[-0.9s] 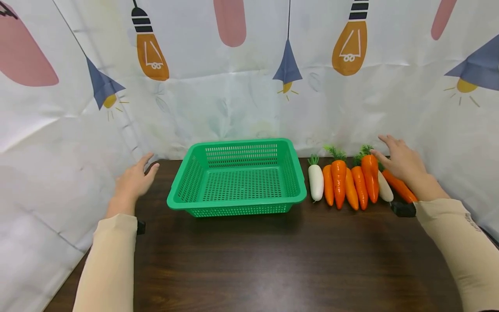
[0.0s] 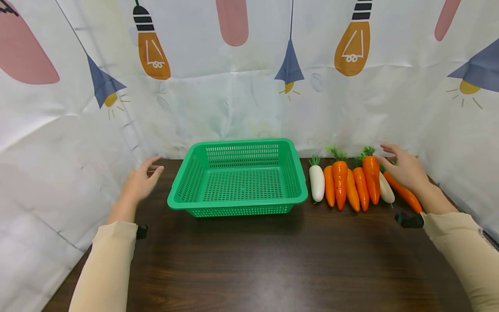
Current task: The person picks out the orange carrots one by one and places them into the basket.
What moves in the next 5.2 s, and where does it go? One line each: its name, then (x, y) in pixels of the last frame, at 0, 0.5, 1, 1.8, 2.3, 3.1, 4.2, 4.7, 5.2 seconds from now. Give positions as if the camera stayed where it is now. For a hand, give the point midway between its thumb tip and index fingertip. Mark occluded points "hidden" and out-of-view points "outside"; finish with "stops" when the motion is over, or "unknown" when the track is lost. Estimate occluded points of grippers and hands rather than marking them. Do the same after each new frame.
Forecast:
orange carrot with green leaves: (372, 177) (372, 177) (372, 177) (372, 177) (374, 182) (375, 179) (365, 168) (349, 167) (337, 164)
left hand: (152, 161) (157, 164) (160, 166) (170, 170) stops
right hand: (375, 149) (377, 155) (373, 159) (367, 164) (364, 165) (364, 160) (356, 147) (338, 146) (324, 144)

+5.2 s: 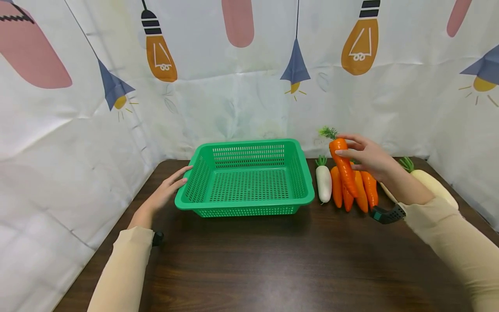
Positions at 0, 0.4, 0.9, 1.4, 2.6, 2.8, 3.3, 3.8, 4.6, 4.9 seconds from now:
orange carrot with green leaves: (344, 165) (331, 162) (311, 158) (292, 156) (257, 158) (252, 160) (244, 159) (236, 163) (227, 163) (228, 164)
right hand: (330, 144) (318, 141) (298, 137) (278, 136) (243, 141) (238, 142) (230, 143) (223, 146) (214, 147) (214, 152)

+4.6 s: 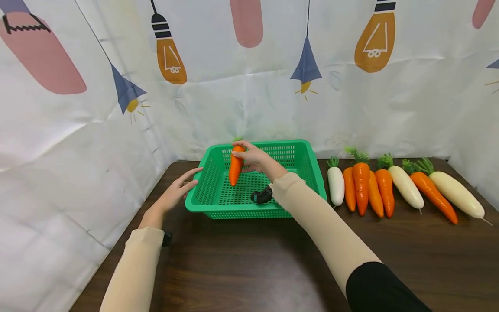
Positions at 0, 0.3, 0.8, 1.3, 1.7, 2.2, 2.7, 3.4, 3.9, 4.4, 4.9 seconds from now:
orange carrot with green leaves: (236, 165) (237, 166) (235, 173) (230, 177) (230, 181) (231, 184) (228, 186) stops
right hand: (224, 148) (223, 154) (221, 162) (216, 165) (217, 171) (220, 176) (220, 178) (220, 173) (221, 169) (229, 161) (244, 153)

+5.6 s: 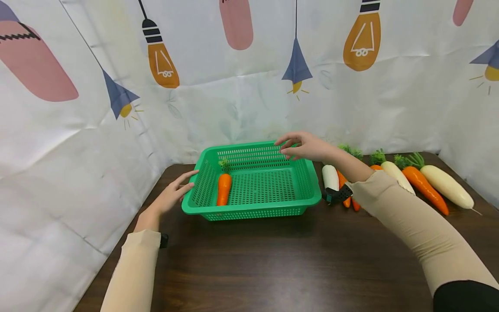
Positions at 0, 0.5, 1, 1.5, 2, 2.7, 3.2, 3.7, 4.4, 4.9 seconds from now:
orange carrot with green leaves: (355, 201) (355, 201) (355, 201) (355, 201) (355, 201) (355, 201) (353, 185) (353, 181) (356, 182) (357, 173)
right hand: (272, 149) (302, 150) (329, 151) (347, 155) (352, 163) (350, 168) (348, 167) (345, 165) (345, 165) (346, 154)

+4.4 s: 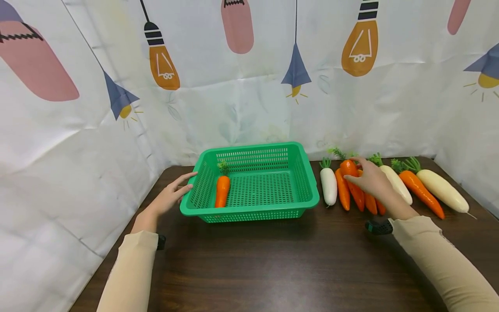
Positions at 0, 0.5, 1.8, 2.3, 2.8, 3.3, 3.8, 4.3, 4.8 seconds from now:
orange carrot with green leaves: (354, 183) (355, 174) (323, 159) (311, 156) (296, 151) (284, 147) (276, 147) (267, 152) (257, 157)
right hand: (342, 168) (344, 158) (314, 140) (302, 136) (287, 132) (276, 130) (270, 130) (262, 136) (249, 141)

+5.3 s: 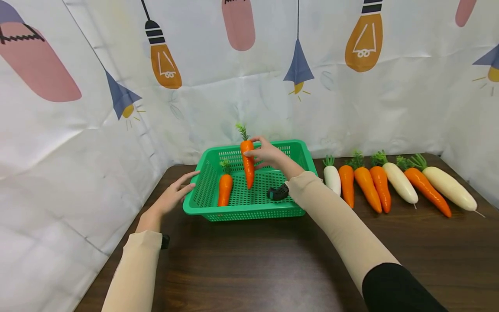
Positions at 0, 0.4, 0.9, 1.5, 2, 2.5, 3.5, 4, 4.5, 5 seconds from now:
orange carrot with green leaves: (248, 162) (246, 166) (246, 172) (243, 178) (245, 183) (244, 186) stops
right hand: (239, 147) (235, 151) (231, 157) (229, 166) (230, 172) (232, 176) (235, 178) (237, 170) (241, 164) (252, 157)

